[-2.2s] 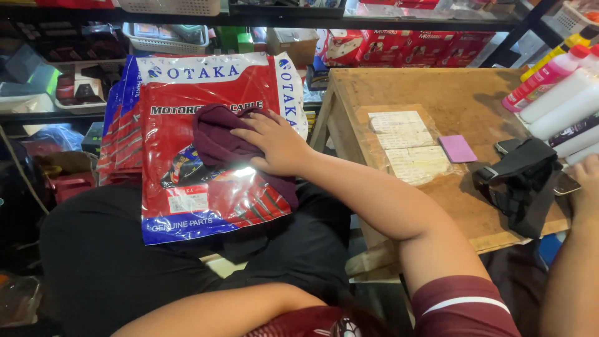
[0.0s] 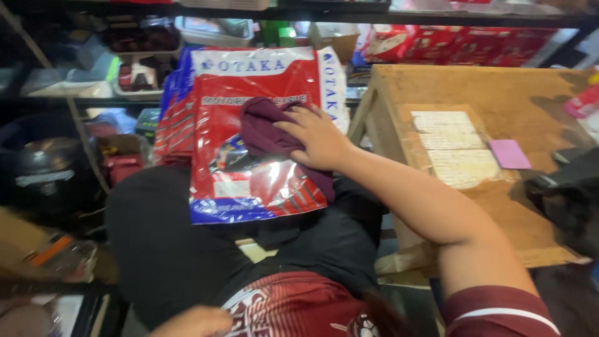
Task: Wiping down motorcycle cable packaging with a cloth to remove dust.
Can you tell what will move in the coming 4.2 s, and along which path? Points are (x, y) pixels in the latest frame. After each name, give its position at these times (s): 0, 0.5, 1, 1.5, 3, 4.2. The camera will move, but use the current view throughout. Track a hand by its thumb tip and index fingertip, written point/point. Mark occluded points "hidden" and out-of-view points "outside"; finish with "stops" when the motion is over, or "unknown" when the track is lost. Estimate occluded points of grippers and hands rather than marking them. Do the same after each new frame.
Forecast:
maroon cloth: (275, 134) (275, 133) (274, 134) (275, 134) (252, 186) (259, 168)
left hand: (224, 336)/(224, 336) (223, 301)/(220, 302) (282, 275)/(272, 266) (233, 196)/(238, 187) (244, 207)/(252, 204) (254, 208)/(262, 214)
right hand: (294, 156)/(278, 122) (294, 155)/(279, 122) (294, 157)/(278, 123) (297, 159)/(275, 127) (278, 197)/(253, 182) (287, 177)/(261, 160)

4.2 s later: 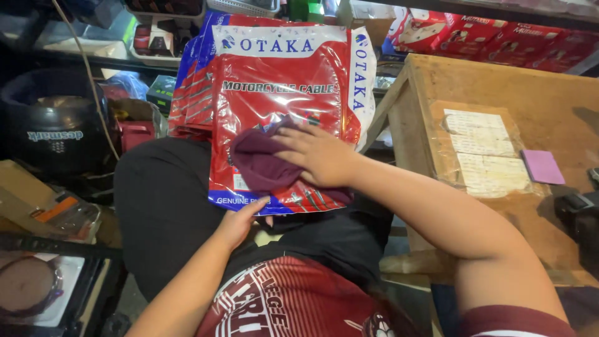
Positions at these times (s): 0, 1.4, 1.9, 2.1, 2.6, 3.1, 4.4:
maroon cloth: (273, 159) (285, 139) (274, 183) (273, 183) (273, 182) (272, 183) (271, 157)
red Otaka motorcycle cable packet: (279, 120) (279, 132) (271, 127) (269, 127) (271, 126) (273, 125) (277, 131)
left hand: (263, 199)/(270, 206) (268, 210)/(275, 217) (256, 217)/(263, 214) (252, 220)/(259, 218) (253, 220)/(260, 218) (266, 209)/(271, 207) (264, 207)/(266, 199)
right hand: (301, 171)/(276, 151) (310, 156)/(291, 129) (299, 199)/(276, 181) (297, 197)/(276, 179) (299, 196)/(275, 178) (299, 197)/(275, 179) (294, 181)/(275, 153)

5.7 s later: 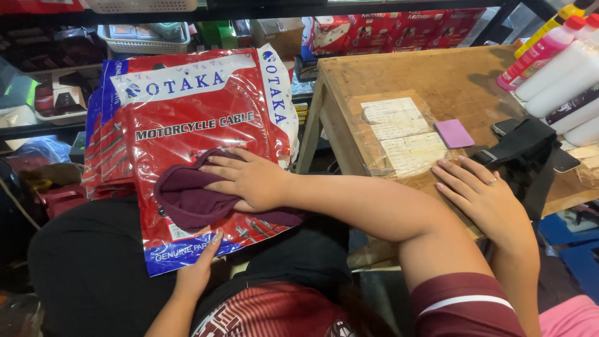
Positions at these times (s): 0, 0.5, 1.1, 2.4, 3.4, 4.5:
maroon cloth: (204, 191) (204, 174) (200, 215) (216, 151) (218, 153) (219, 156)
left hand: (217, 239)/(216, 228) (216, 242)/(220, 232) (203, 244)/(203, 232) (216, 240)/(222, 234) (222, 247)/(220, 233) (221, 242)/(219, 228)
right hand: (238, 205)/(208, 186) (236, 186)/(212, 167) (234, 223)/(203, 208) (237, 166)/(217, 137) (241, 169)/(220, 138) (240, 172)/(219, 140)

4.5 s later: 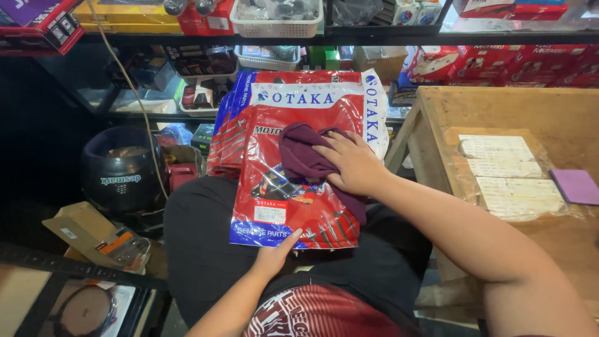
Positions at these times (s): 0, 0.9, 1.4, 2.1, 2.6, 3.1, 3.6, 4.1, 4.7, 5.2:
maroon cloth: (314, 159) (312, 160) (311, 161) (288, 221) (338, 125) (287, 208) (338, 122) (321, 142) (347, 120) (281, 213)
red Otaka motorcycle cable packet: (299, 163) (299, 163) (298, 164) (300, 160) (299, 163) (300, 163) (296, 158) (299, 155) (307, 163) (325, 175)
left hand: (297, 235)/(297, 223) (296, 236)/(297, 226) (296, 236)/(297, 224) (296, 235)/(294, 226) (296, 236)/(297, 224) (297, 238)/(296, 224) (270, 220)/(273, 209) (274, 220)/(275, 208) (291, 231)/(291, 220) (304, 242)/(304, 226)
right hand: (328, 177)/(316, 145) (327, 176)/(315, 146) (328, 178)/(315, 147) (316, 229)/(291, 208) (347, 137)/(343, 112) (315, 215)/(287, 201) (345, 135)/(342, 109) (330, 155)/(319, 130) (351, 130)/(349, 107) (302, 224)/(275, 207)

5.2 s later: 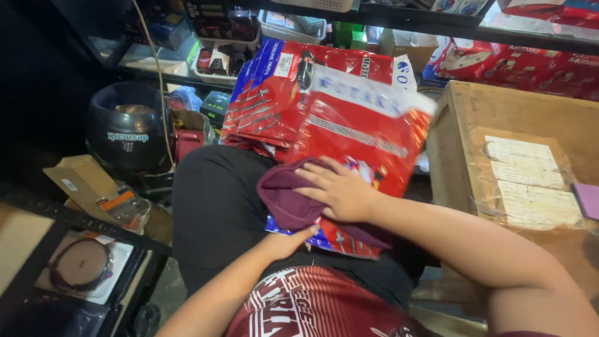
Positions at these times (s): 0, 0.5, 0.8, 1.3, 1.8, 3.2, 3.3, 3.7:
maroon cloth: (299, 195) (384, 105) (296, 194) (371, 105) (306, 178) (344, 121) (334, 134) (317, 157)
red Otaka motorcycle cable packet: (346, 163) (352, 170) (355, 173) (349, 161) (337, 151) (303, 128) (302, 132) (301, 140)
left hand: (316, 227)/(318, 211) (310, 224)/(313, 213) (307, 224)/(308, 209) (314, 227)/(316, 229) (302, 214)/(306, 212) (274, 191)/(288, 191) (281, 197)/(294, 196) (301, 209)/(318, 220)
right hand: (319, 209)/(295, 188) (381, 119)/(391, 89) (327, 209)/(298, 193) (375, 127)/(380, 90) (333, 195)/(306, 177) (360, 145)/(349, 112) (354, 158)/(338, 127) (338, 173)/(319, 143)

